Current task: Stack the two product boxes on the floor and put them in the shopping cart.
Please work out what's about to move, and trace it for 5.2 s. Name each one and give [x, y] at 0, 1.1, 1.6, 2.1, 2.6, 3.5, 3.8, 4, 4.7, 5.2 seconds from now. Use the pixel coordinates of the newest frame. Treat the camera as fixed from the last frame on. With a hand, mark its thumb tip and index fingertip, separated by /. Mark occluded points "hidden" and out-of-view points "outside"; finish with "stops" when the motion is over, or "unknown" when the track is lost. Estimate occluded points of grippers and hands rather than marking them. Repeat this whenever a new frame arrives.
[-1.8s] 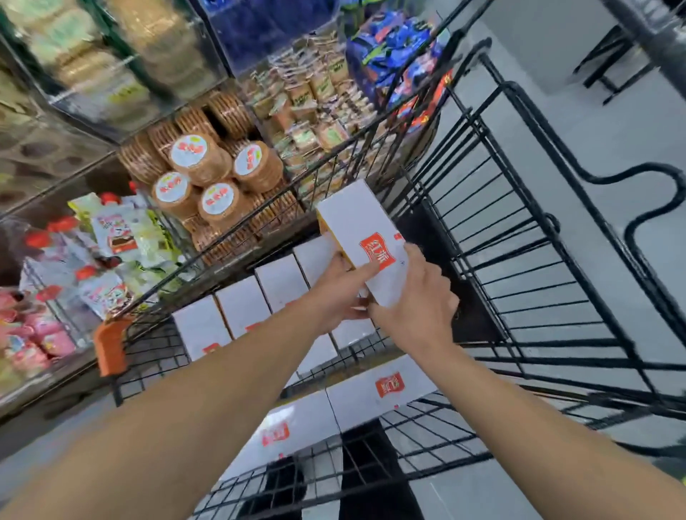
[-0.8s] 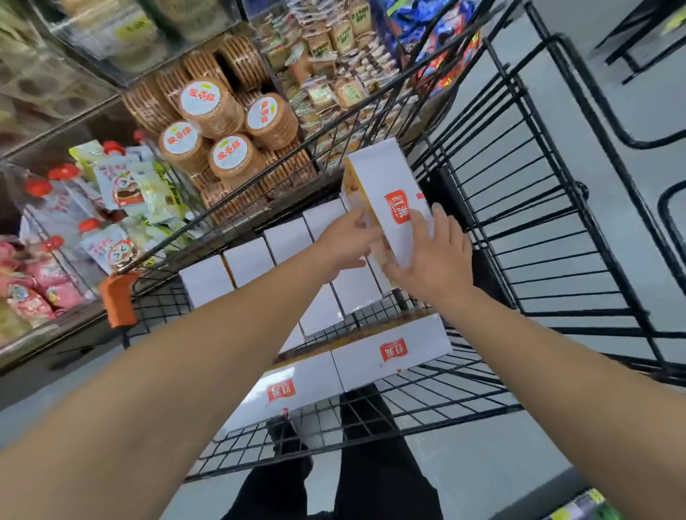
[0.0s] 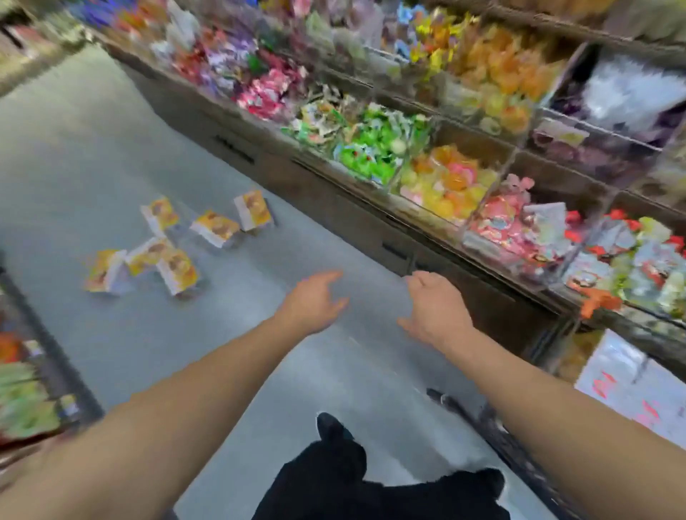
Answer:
yellow and white snack box: [178, 271] [178, 271] [178, 271] [174, 271] [152, 259] [67, 182] [72, 187] [88, 197] [304, 362] [656, 412]
left hand: [347, 301]/[336, 273] [37, 255]/[26, 253] [102, 271]/[100, 270] [165, 282]/[160, 283] [150, 272]/[148, 267] [57, 195]/[58, 187] [73, 208]/[88, 174] [93, 218]/[127, 184] [293, 356]/[355, 308] [596, 392]/[680, 359]
right hand: [396, 319]/[406, 281] [89, 227]/[84, 213] [136, 258]/[136, 247] [181, 273]/[189, 262] [163, 259]/[168, 260] [94, 199]/[109, 168] [95, 206]/[110, 167] [110, 218]/[132, 177] [314, 415]/[379, 382] [619, 467]/outside

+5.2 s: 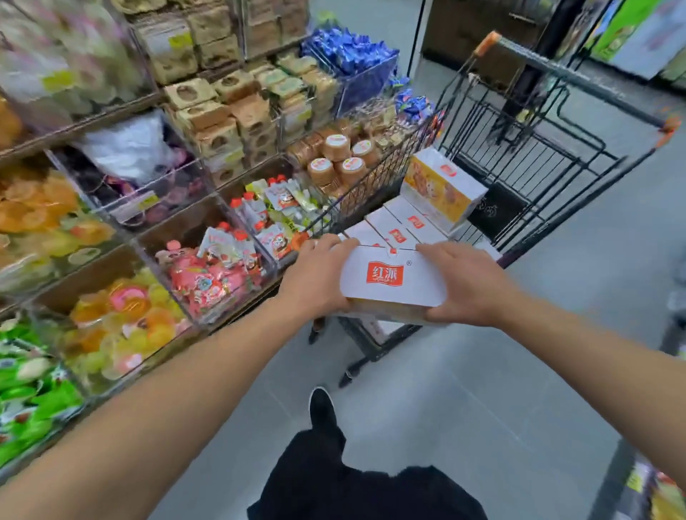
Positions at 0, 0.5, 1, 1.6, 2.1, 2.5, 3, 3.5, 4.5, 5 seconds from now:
yellow and white snack box: [390, 283] [416, 229] [418, 185] [420, 190] [427, 193] stops
left hand: [372, 301]/[356, 241] [391, 228]/[403, 187] [436, 177]/[423, 183] [421, 196]/[404, 201] [335, 298]/[307, 309] outside outside outside outside outside
right hand: [419, 311]/[418, 242] [433, 240]/[439, 191] [434, 198]/[448, 170] [437, 218]/[432, 188] [353, 301]/[328, 277] outside outside outside outside outside

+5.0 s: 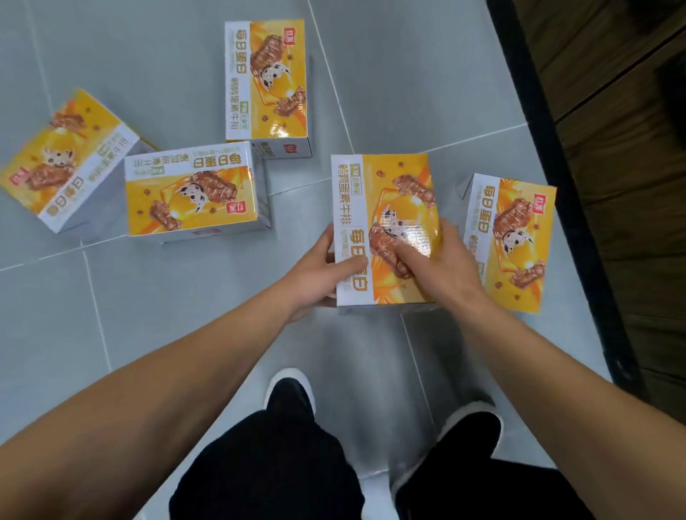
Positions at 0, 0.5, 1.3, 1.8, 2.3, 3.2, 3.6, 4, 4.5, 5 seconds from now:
yellow and white snack box: [386, 229] outside hidden hidden hidden hidden hidden hidden hidden hidden

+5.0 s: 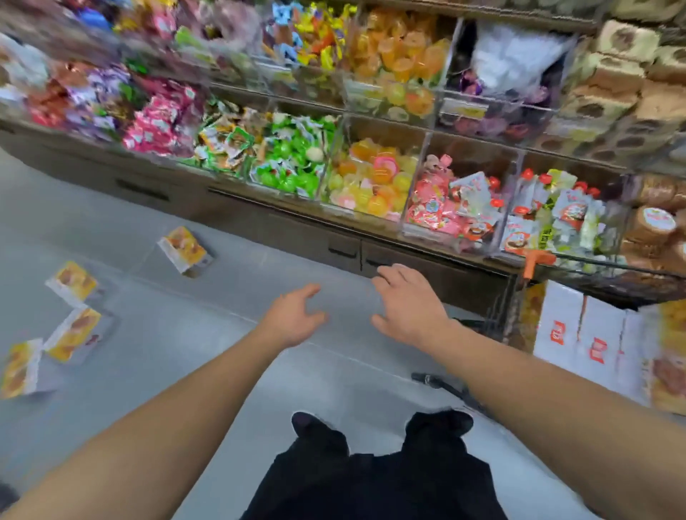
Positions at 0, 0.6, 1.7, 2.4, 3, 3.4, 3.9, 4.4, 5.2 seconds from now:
yellow and white snack box: [184, 249] [184, 249] [184, 249] [156, 238] [48, 178] [4, 166] [23, 198] [119, 256] [489, 334]
left hand: [327, 314]/[318, 287] [61, 318]/[49, 306] [156, 256]/[152, 257] [147, 247]/[144, 243] [30, 190]/[33, 188] outside [10, 220]/[18, 171] [101, 268]/[141, 221] [451, 292]/[521, 267]
right hand: [370, 314]/[372, 277] [126, 290]/[126, 262] [179, 245]/[185, 236] [161, 239]/[164, 238] [48, 166]/[60, 168] [5, 168]/[41, 169] [38, 216]/[55, 184] [139, 298]/[175, 238] [471, 382]/[566, 350]

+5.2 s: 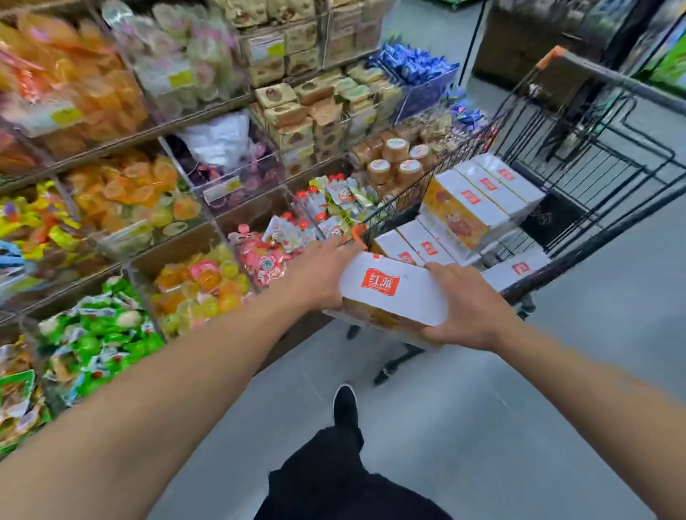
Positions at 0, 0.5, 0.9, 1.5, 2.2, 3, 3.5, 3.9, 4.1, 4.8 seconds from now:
yellow and white snack box: [390, 295] [440, 221] [437, 210] [440, 216] stops
left hand: [346, 298]/[360, 245] [438, 223]/[422, 230] [453, 215]/[444, 208] [450, 222]/[432, 213] [331, 371]/[305, 365] outside unknown
right hand: [413, 330]/[423, 262] [454, 248]/[480, 226] [450, 241]/[469, 213] [481, 242]/[461, 215] [352, 341]/[323, 319] outside outside outside outside outside

